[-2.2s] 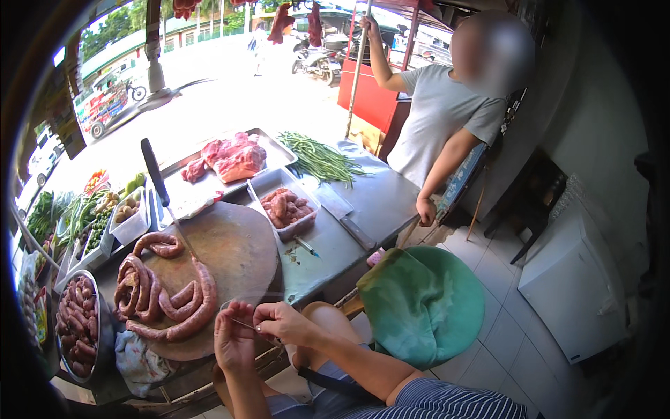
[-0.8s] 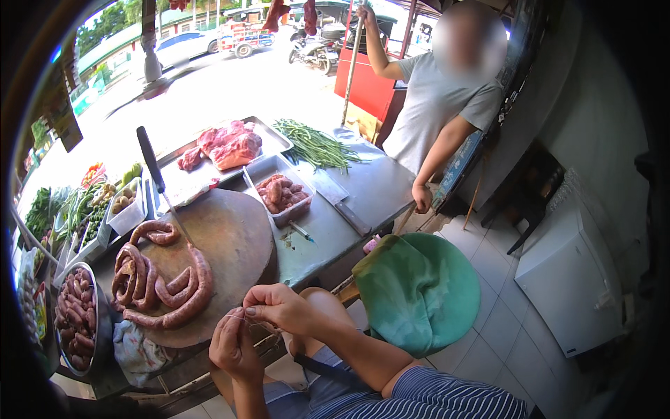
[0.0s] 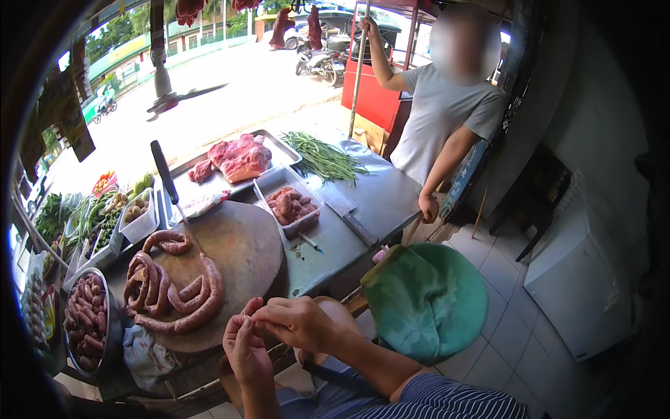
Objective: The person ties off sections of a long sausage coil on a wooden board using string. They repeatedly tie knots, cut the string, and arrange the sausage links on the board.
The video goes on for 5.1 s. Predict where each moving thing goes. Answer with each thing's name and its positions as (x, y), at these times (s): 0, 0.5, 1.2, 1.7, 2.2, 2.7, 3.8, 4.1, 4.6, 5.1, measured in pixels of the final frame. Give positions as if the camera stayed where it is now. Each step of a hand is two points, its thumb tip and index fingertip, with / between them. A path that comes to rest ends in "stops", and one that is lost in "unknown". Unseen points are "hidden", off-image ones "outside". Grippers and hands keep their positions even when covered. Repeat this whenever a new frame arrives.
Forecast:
thin white string: (254, 323) (236, 319) (254, 308) (265, 300) (267, 279) (268, 280) (268, 288) stops
left hand: (247, 322)/(248, 320) (242, 323)/(235, 312) (268, 318)/(271, 302) (209, 300)/(207, 294) (221, 293)/(211, 281) (224, 295)/(210, 281) unknown
right hand: (263, 325)/(259, 317) (257, 316)/(257, 313) (277, 323)/(270, 326) (250, 279)/(242, 284) (251, 246)/(246, 250) (251, 243)/(247, 246) (248, 245)/(245, 249) stops

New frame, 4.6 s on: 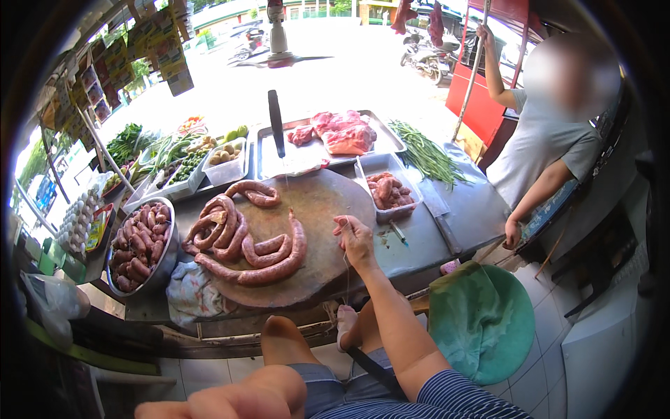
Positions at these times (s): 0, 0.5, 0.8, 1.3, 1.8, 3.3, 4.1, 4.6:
long curved sausage: (274, 272) (274, 272) (274, 272) (274, 272) (274, 272) (260, 275) (259, 296) (262, 297)

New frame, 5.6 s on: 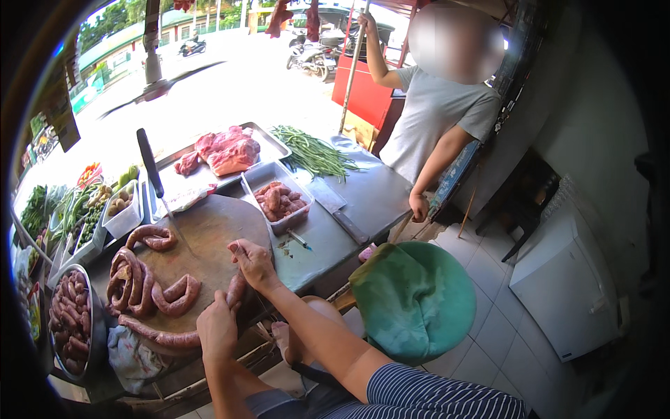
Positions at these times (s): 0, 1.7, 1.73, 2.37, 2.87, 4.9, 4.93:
thin white string: hidden (260, 282) (261, 282) (261, 283) (261, 289) (252, 266) (254, 275)
long curved sausage: (191, 339) (208, 332) (208, 332) (208, 332) (208, 332) (181, 341) (179, 341)
folded U-shaped sausage: (176, 297) (159, 276) (155, 274) (142, 238) (124, 248) stops
coiled sausage bundle: (131, 284) (114, 288) (113, 289) (108, 288) stops
short C-shaped sausage: (153, 236) (153, 236) (153, 236) (166, 235) hidden hidden hidden
left hand: (236, 304)/(224, 303) (151, 281)/(151, 270) (146, 279)/(146, 270) (169, 248)/(163, 232) (117, 247)/(120, 244) (226, 304)/(217, 305) (221, 300)/(214, 304)

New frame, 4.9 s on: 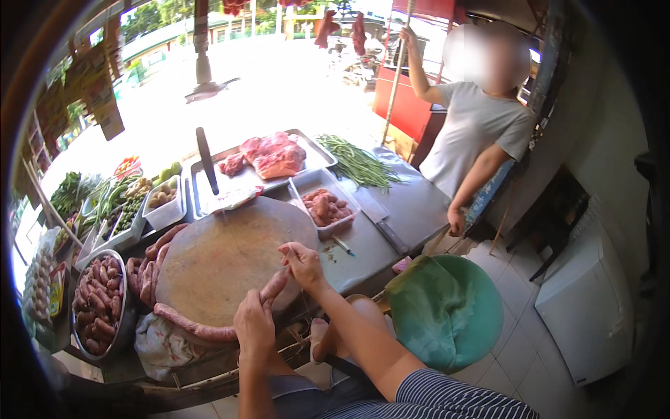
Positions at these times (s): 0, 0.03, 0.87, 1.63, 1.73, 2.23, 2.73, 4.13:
thin white string: (297, 267) (299, 276) (304, 284) (248, 295) hidden hidden hidden (263, 303)
long curved sausage: (222, 333) (220, 333) (206, 289) (195, 317) (191, 317) stops
left hand: (269, 301)/(260, 302) (265, 298)/(257, 300) (227, 264)/(238, 269) (242, 303)/(249, 310) (241, 307)/(250, 306) (263, 318)/(273, 319) (244, 319)/(244, 322) (248, 296)/(251, 315)
right hand: (281, 246)/(280, 251) (282, 247)/(280, 251) (284, 248)/(279, 247) (261, 317)/(239, 294) (255, 320)/(234, 303) (275, 322)/(255, 303) (264, 337)/(233, 298) (267, 315)/(251, 290)

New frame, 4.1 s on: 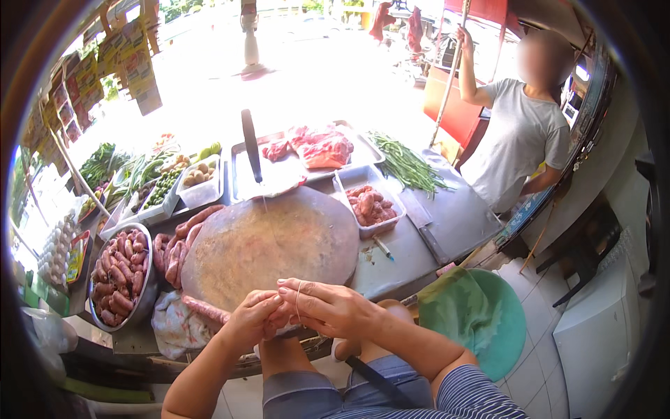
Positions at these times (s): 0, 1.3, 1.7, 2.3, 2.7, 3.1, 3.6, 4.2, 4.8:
thin white string: (297, 302) (291, 308) (308, 322) (291, 325) (292, 316) (309, 296) (306, 310) (357, 279) (349, 278)
long curved sausage: (215, 312) (221, 314) (214, 312) (217, 317) (220, 319) (228, 317) (220, 312) stops
small sausage link: hidden hidden hidden hidden hidden hidden (299, 280) (306, 314) (292, 287)
left hand: (282, 292)/(282, 312) (275, 292)/(282, 309) (283, 316)/(292, 327) (278, 318)/(271, 343) (280, 319)/(277, 332) (289, 301)/(289, 302) (290, 295)/(283, 300) (290, 311)/(284, 317) (280, 288)/(283, 306)
right hand: (299, 315)/(287, 288) (302, 321)/(295, 292) (306, 319)/(294, 308) (299, 335)/(289, 309) (294, 321)/(288, 304) (295, 283)/(292, 263) (337, 322)/(326, 320) (408, 209)/(405, 210) (429, 224)/(424, 225)

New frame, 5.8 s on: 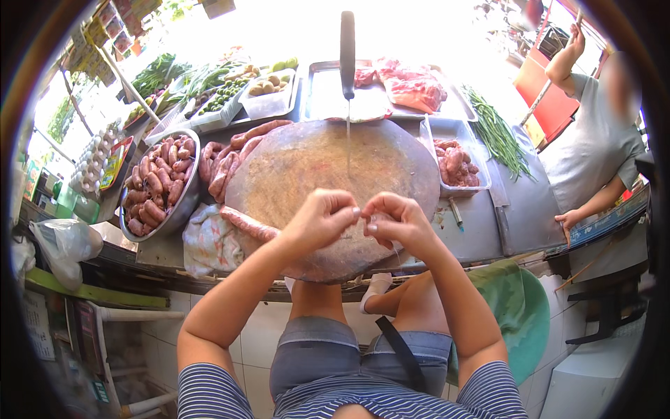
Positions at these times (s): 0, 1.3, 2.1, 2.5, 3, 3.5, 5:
thin white string: (379, 230) hidden (368, 161) (379, 162) (392, 163) (406, 209) (557, 245)
long curved sausage: (262, 231) (281, 211) stops
small sausage link: (379, 225) (364, 205) (320, 160) (139, 166) (140, 180) hidden hidden
left hand: (356, 213)/(354, 219) (359, 202)/(358, 194) (320, 159)/(313, 154) (139, 155)/(135, 156) (132, 178)/(132, 179) (120, 187)/(118, 179) (334, 236)/(343, 227)
right hand: (371, 226)/(364, 213) (373, 179)/(351, 176) (382, 160)/(381, 159) (388, 163)/(387, 164) (395, 164)/(396, 165) (381, 171)/(382, 169) (624, 117)/(623, 116)

